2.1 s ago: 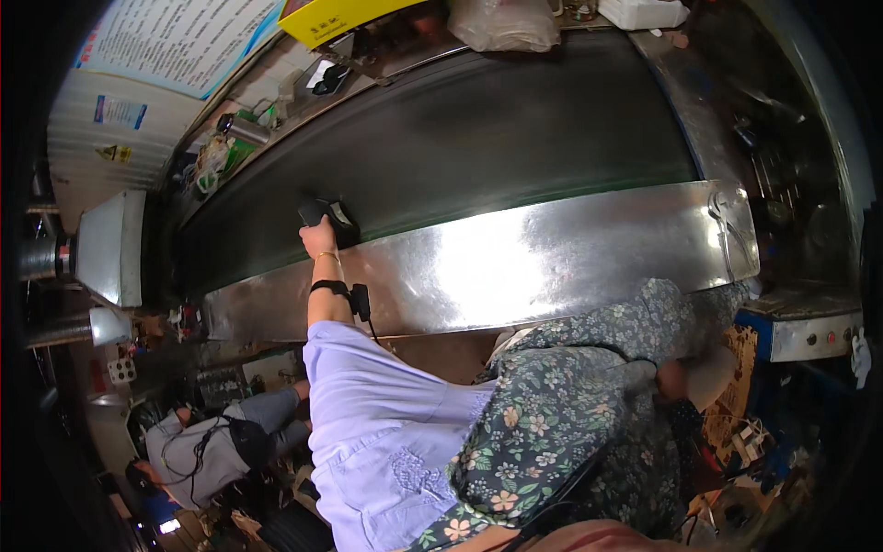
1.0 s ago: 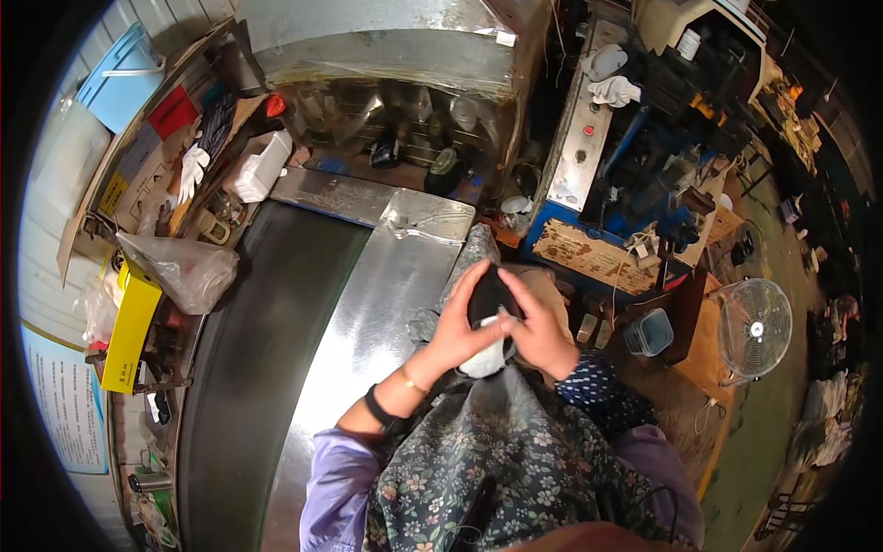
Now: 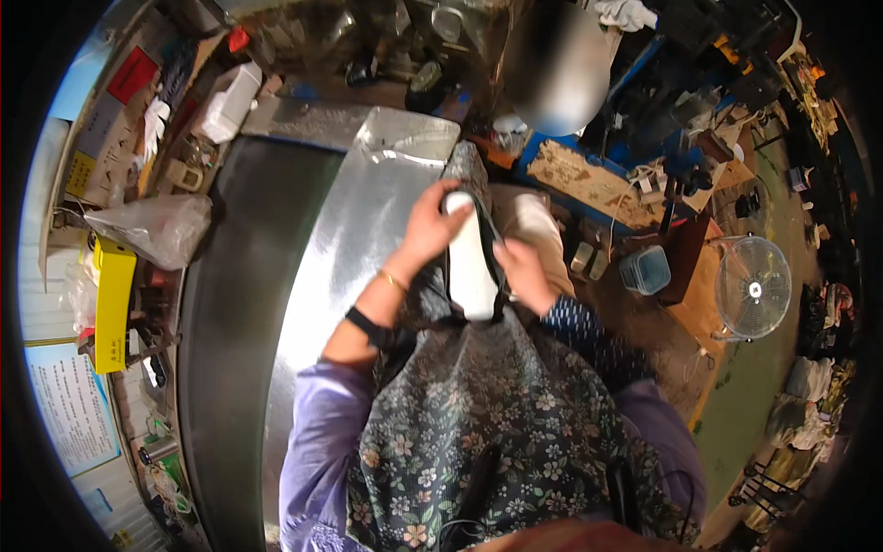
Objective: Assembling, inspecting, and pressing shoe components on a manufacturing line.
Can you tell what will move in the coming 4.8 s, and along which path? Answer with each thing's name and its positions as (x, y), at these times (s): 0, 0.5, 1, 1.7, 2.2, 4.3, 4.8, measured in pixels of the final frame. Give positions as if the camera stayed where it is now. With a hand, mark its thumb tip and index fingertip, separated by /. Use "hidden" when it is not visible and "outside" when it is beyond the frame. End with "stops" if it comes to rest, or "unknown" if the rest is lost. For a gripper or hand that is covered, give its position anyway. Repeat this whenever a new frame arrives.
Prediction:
black leather boot with white insole: (469, 257) (460, 259) (449, 255) (438, 257) (553, 198) (732, 133) (732, 133)
left hand: (466, 206)/(458, 185) (450, 208)/(443, 195) (414, 210)/(438, 220) (415, 257)/(411, 261) (468, 238)/(463, 209) (317, 350)/(303, 342) (371, 267)/(368, 247)
right hand: (492, 248)/(489, 248) (462, 240)/(477, 250) (460, 254)/(468, 235) (445, 267)/(466, 234) (548, 233)/(546, 180) (660, 115)/(657, 102) (516, 248)/(514, 237)

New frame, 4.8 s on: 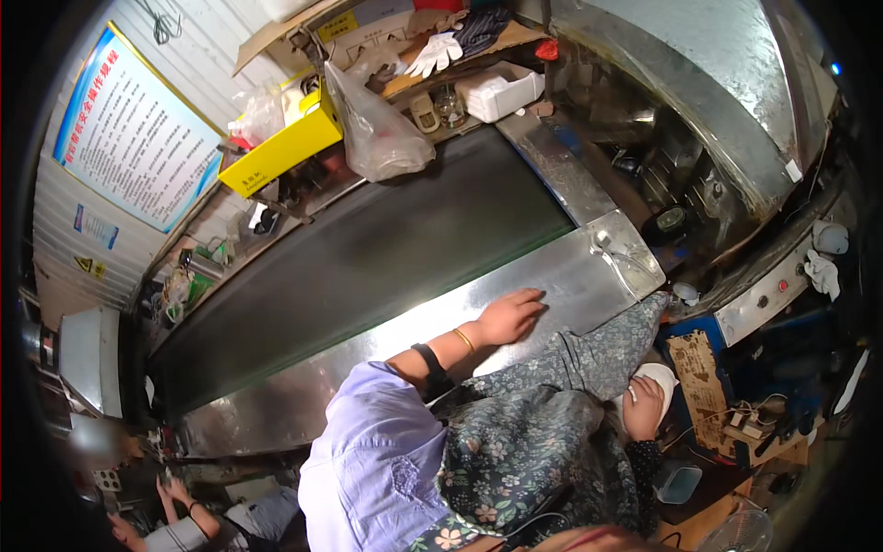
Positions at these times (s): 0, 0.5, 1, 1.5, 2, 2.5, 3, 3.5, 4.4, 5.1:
black leather boot with white insole: hidden (259, 410) (274, 385) (299, 389) (334, 393) (630, 368) (596, 398) (605, 384) (605, 385) (599, 376)
left hand: (531, 321)/(542, 306) (434, 318)/(435, 302) (262, 370)/(255, 381) (287, 383)/(268, 378) (334, 384)/(323, 378) (591, 397)/(606, 321) (630, 324)/(636, 342) (625, 344)/(630, 319) (618, 350)/(617, 330) (586, 351)/(577, 329)
right hand: (631, 393)/(635, 382) (632, 388)/(636, 380) (634, 394)/(640, 384) (629, 386)/(632, 376) (630, 381)/(631, 372) (662, 331)/(667, 312) (637, 357)/(637, 344) (622, 397)/(617, 398) (608, 405)/(605, 403) (597, 373)/(621, 356)

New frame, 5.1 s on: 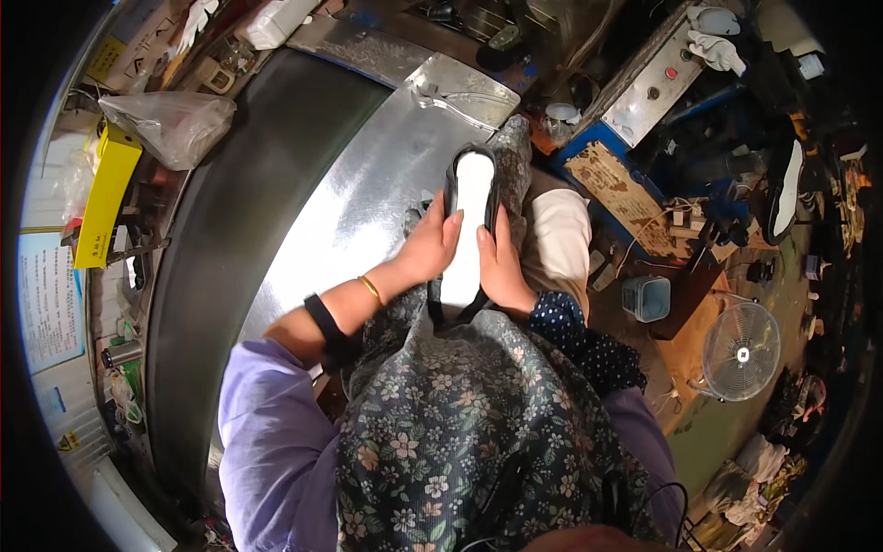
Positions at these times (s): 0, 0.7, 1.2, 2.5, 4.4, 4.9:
black leather boot with white insole: (785, 189) (785, 189) (786, 174) (470, 33) stops
black leather boot with white insole: (468, 232) (388, 188) (388, 194) (388, 194) (811, 184) (813, 164)
left hand: (458, 210)/(440, 192) (378, 263)/(347, 204) (425, 239)/(422, 207) (420, 154)/(417, 113) (479, 231)/(482, 225) (477, 230)/(480, 225)
right hand: (480, 228)/(503, 198) (698, 147)/(698, 138) (760, 200)/(791, 194) (546, 255)/(548, 241) (757, 188)/(785, 179) (766, 163)/(789, 155)

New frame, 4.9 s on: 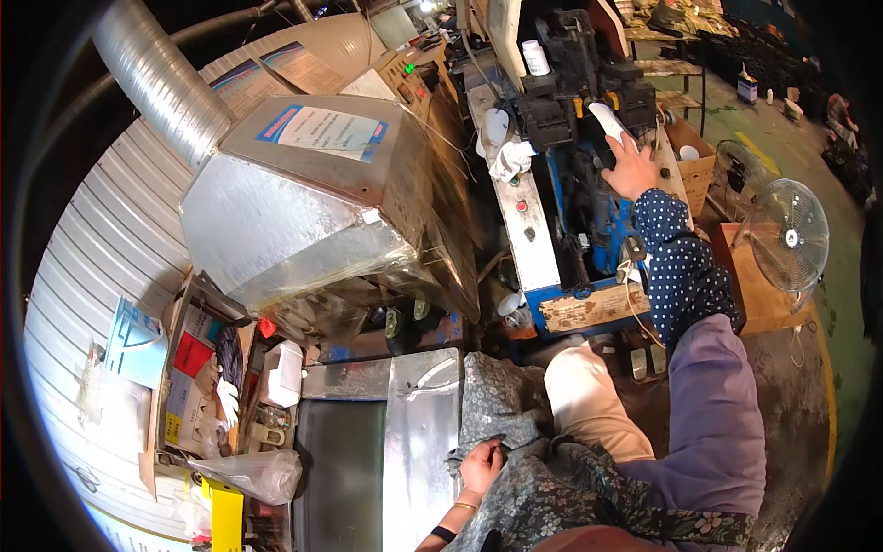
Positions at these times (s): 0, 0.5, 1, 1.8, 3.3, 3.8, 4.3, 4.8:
black leather boot with white insole: (607, 131) (605, 119) (603, 116) (606, 114) (619, 146) (461, 445) (362, 365) (332, 345)
left hand: (498, 448)/(498, 443) (497, 449)/(497, 445) (498, 449)/(498, 444) (498, 449)/(498, 444) (500, 448)/(501, 443) (417, 441)/(455, 433) (358, 369)/(349, 365) (407, 383)/(401, 358)
right hand: (610, 173)/(610, 137) (607, 157)/(607, 122) (606, 156)/(607, 121) (601, 140)/(604, 103) (630, 189)/(636, 146) (521, 430)/(491, 439) (552, 423)/(543, 416) (544, 422)/(538, 416)

